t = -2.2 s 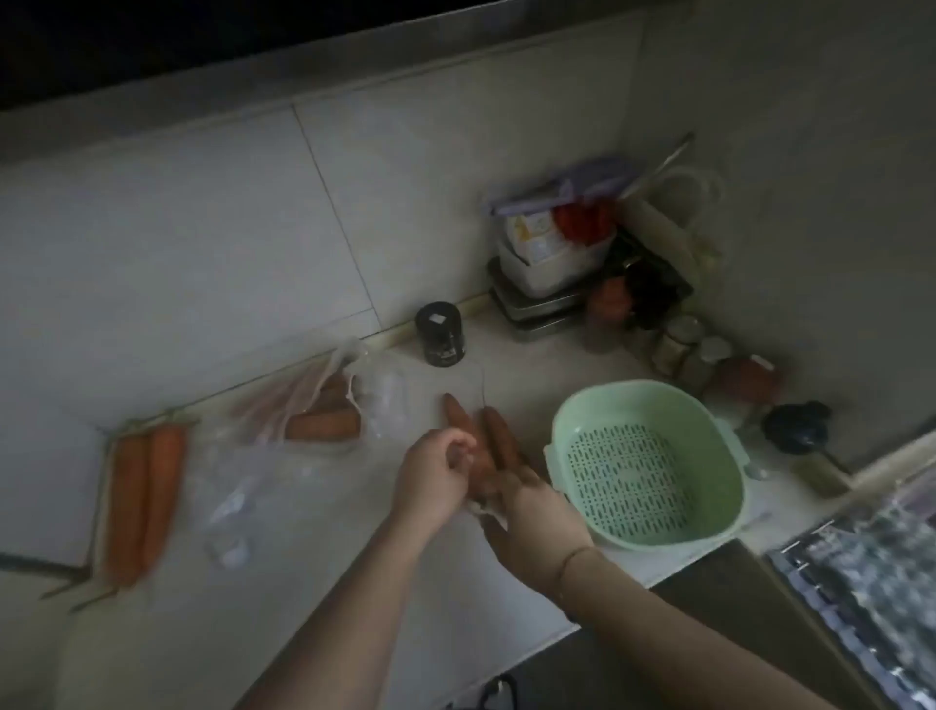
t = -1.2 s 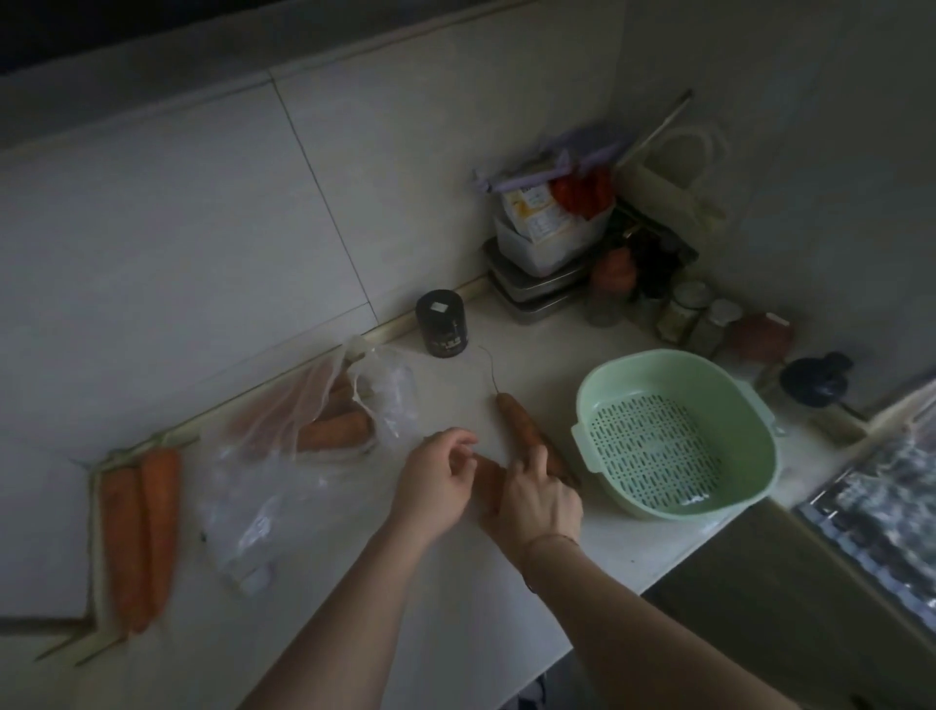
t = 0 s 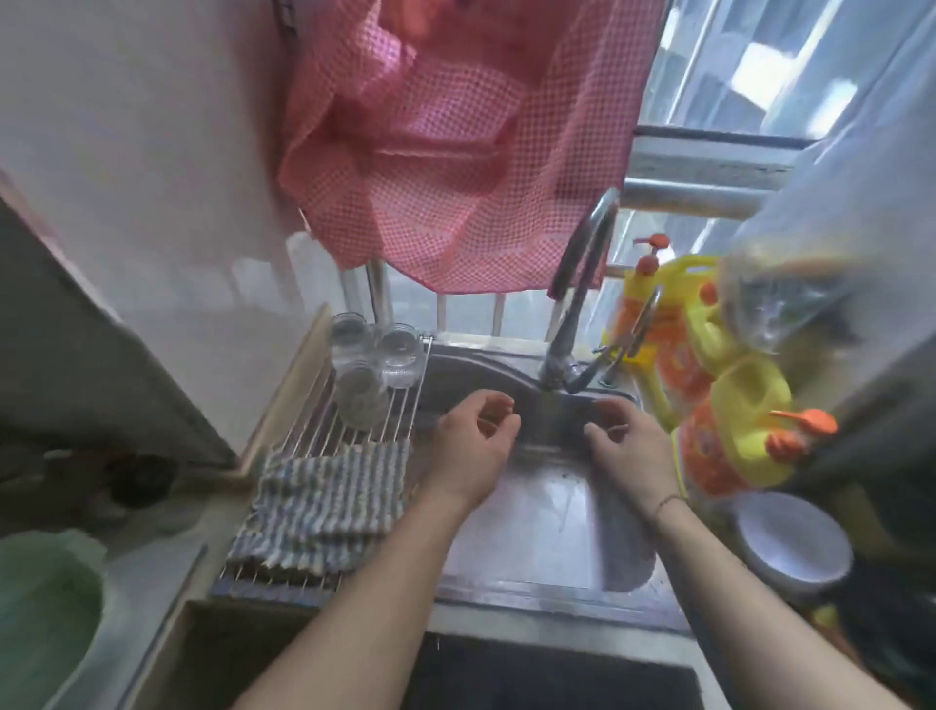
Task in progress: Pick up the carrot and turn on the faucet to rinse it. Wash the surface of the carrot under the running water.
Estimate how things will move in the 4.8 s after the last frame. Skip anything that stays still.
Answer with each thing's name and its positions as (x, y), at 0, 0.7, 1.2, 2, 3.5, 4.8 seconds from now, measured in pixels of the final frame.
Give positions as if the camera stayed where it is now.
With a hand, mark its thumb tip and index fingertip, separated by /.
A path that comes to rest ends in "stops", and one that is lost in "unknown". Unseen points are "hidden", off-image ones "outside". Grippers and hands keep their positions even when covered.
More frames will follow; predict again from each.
large orange carrot: hidden hidden hidden hidden outside (280, 574)
left hand: (512, 418)/(516, 408) (499, 396)/(503, 392) (487, 403)/(492, 399) (507, 420)/(514, 424) outside (301, 608)/(271, 546)
right hand: (590, 429)/(589, 406) (593, 364)/(597, 346) (602, 384)/(606, 359) (499, 437)/(487, 423) outside (288, 579)/(295, 548)

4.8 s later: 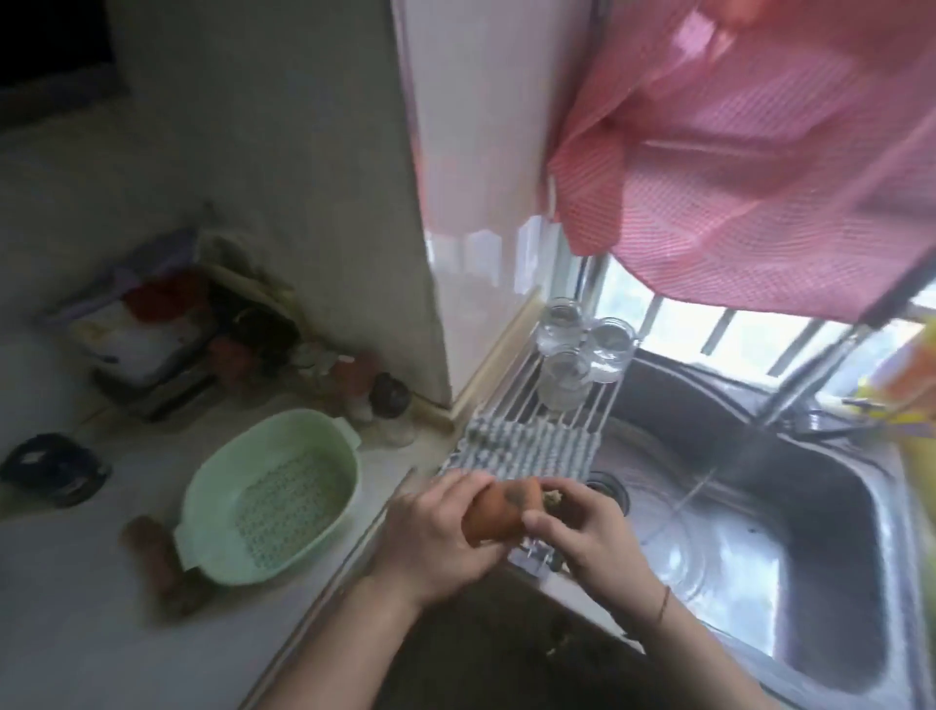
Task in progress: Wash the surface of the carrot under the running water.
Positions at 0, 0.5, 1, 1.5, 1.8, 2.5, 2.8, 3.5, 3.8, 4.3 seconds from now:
large orange carrot: (494, 511) (734, 471) (784, 472) (761, 524) (770, 510) (802, 529) (787, 543) (781, 531) (791, 521) (783, 530)
left hand: (514, 546)/(496, 485) (786, 500)/(739, 460) (698, 436)/(704, 449) (707, 448)/(726, 457) (704, 437)/(733, 447) (733, 453)/(751, 453) (714, 456)/(738, 464) (717, 431)/(743, 449) (734, 449)/(753, 446) (725, 447)/(750, 449)
right hand: (517, 517)/(519, 493) (757, 470)/(749, 453) (863, 473)/(826, 493) (747, 552)/(758, 531) (796, 534)/(777, 571) (813, 575)/(818, 526) (783, 580)/(787, 535) (776, 565)/(775, 539) (805, 564)/(797, 569) (781, 567)/(783, 527)

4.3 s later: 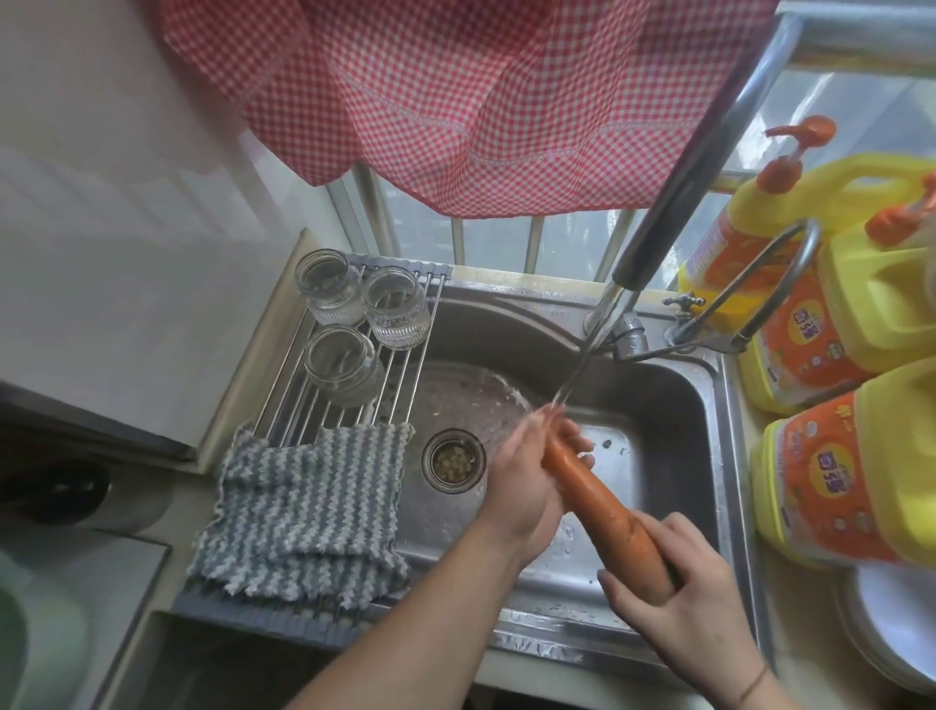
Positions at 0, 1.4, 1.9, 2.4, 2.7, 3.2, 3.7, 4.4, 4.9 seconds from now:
large orange carrot: (604, 518) (583, 534) (595, 527) (604, 521) (606, 528) (619, 527) (621, 503) (605, 507) (579, 507)
left hand: (540, 417)/(567, 413) (516, 409)/(539, 442) (536, 412)/(554, 433) (531, 433)/(570, 435) (537, 416)/(552, 445) (552, 422)/(563, 440) (557, 419)/(586, 414) (537, 423)/(555, 417) (521, 398)/(548, 423)
right hand: (599, 579)/(604, 514) (577, 597)/(580, 539) (586, 591)/(587, 535) (613, 588)/(620, 532) (615, 587)/(623, 527) (618, 593)/(619, 524) (658, 589)/(636, 575) (607, 571)/(600, 527) (571, 559)/(580, 505)

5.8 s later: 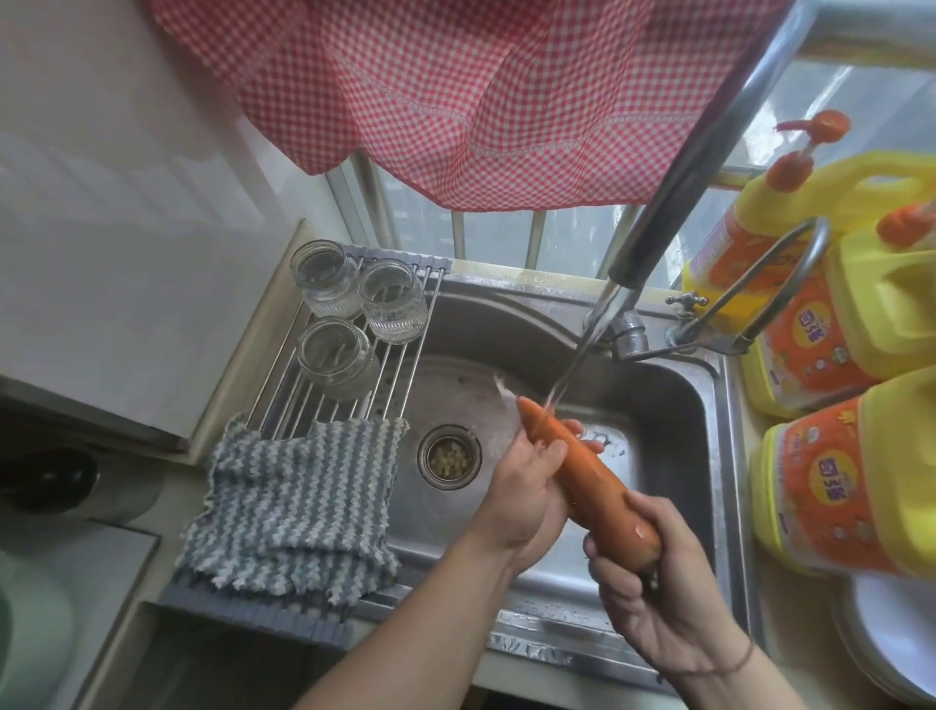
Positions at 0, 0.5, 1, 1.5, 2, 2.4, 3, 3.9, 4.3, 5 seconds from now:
large orange carrot: (589, 485) (575, 490) (565, 493) (568, 491) (568, 487) (571, 489) (568, 499) (533, 516) (535, 517) (530, 510)
left hand: (572, 439)/(573, 426) (543, 413)/(558, 431) (541, 453)/(542, 427) (545, 463)/(544, 429) (547, 433)/(550, 420) (532, 410)/(557, 430) (511, 414)/(543, 427) (516, 421)/(556, 438) (510, 431)/(549, 436) (507, 417)/(542, 424)
right hand: (641, 489)/(623, 536) (597, 503)/(567, 518) (581, 507)/(558, 513) (590, 499)/(554, 505) (591, 498)/(566, 512) (593, 501)/(560, 518) (595, 511)/(553, 524) (542, 460)/(541, 430) (522, 438)/(511, 428) (514, 433)/(513, 419)

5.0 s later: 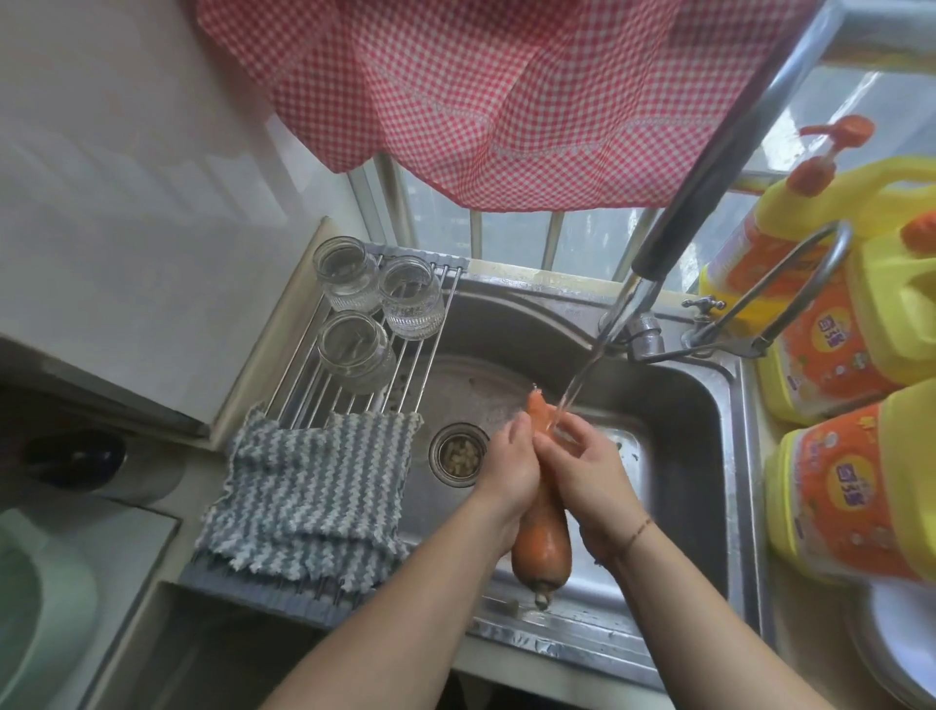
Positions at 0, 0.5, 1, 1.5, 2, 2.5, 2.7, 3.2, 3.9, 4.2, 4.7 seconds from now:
large orange carrot: (543, 505) (552, 513) (559, 509) (555, 452) (560, 464) (557, 455) (561, 461) (552, 485) (553, 498) (559, 478) (546, 499)
left hand: (522, 414)/(556, 421) (530, 418)/(560, 422) (548, 424)/(572, 420) (525, 396)/(547, 393) (555, 412)/(559, 429) (557, 465)/(565, 403) (566, 463)/(562, 404) (528, 393)/(548, 436) (519, 413)/(547, 454) (536, 423)/(556, 436) (504, 403)/(544, 436)
right hand: (529, 428)/(528, 415) (543, 415)/(544, 425) (551, 410)/(550, 427) (529, 502)/(539, 453) (537, 540)/(547, 535) (551, 521)/(561, 523) (554, 524)/(563, 527) (538, 552)/(555, 526) (537, 554)/(566, 496) (554, 546)/(580, 521) (532, 565)/(563, 525)

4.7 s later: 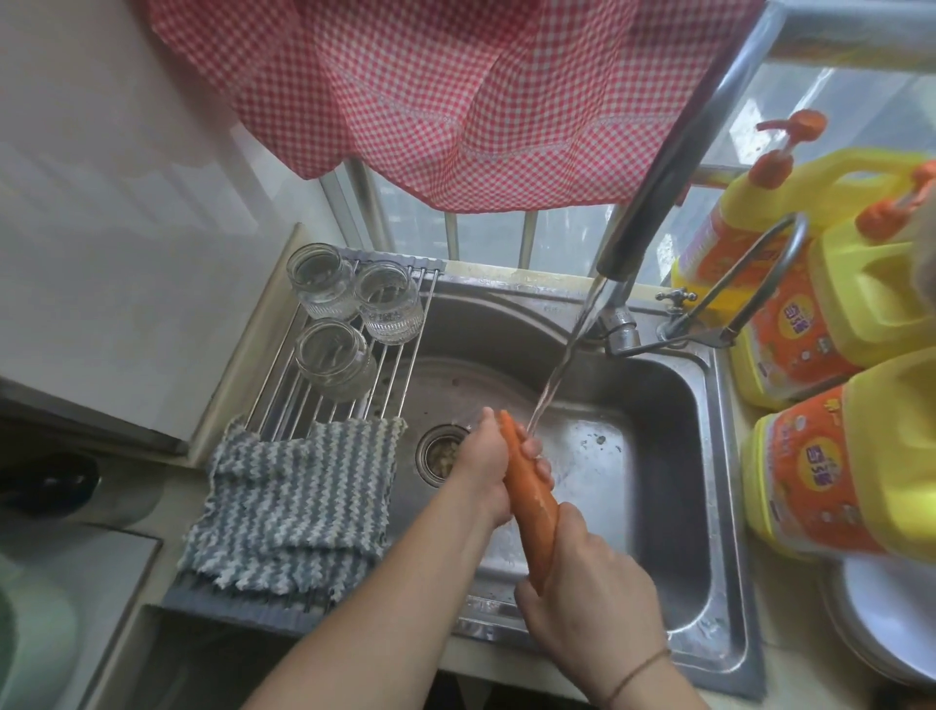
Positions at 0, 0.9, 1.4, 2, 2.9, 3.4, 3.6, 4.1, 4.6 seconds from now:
large orange carrot: (531, 498) (548, 464) (538, 462) (535, 463) (522, 420) (507, 407) (507, 415) (510, 415) (525, 427)
left hand: (485, 405)/(525, 435) (522, 385)/(545, 419) (522, 403)/(548, 433) (524, 389)/(540, 422) (538, 421)/(511, 381) (523, 406)/(490, 366) (525, 414)/(482, 374) (525, 411)/(487, 374) (511, 393)/(528, 414)
right hand: (519, 563)/(548, 522) (521, 514)/(542, 485) (523, 509)/(585, 431) (537, 562)/(573, 462) (535, 447)/(521, 457) (526, 423)/(518, 442) (537, 425)/(529, 448) (538, 420)/(535, 452) (528, 446)/(533, 449)

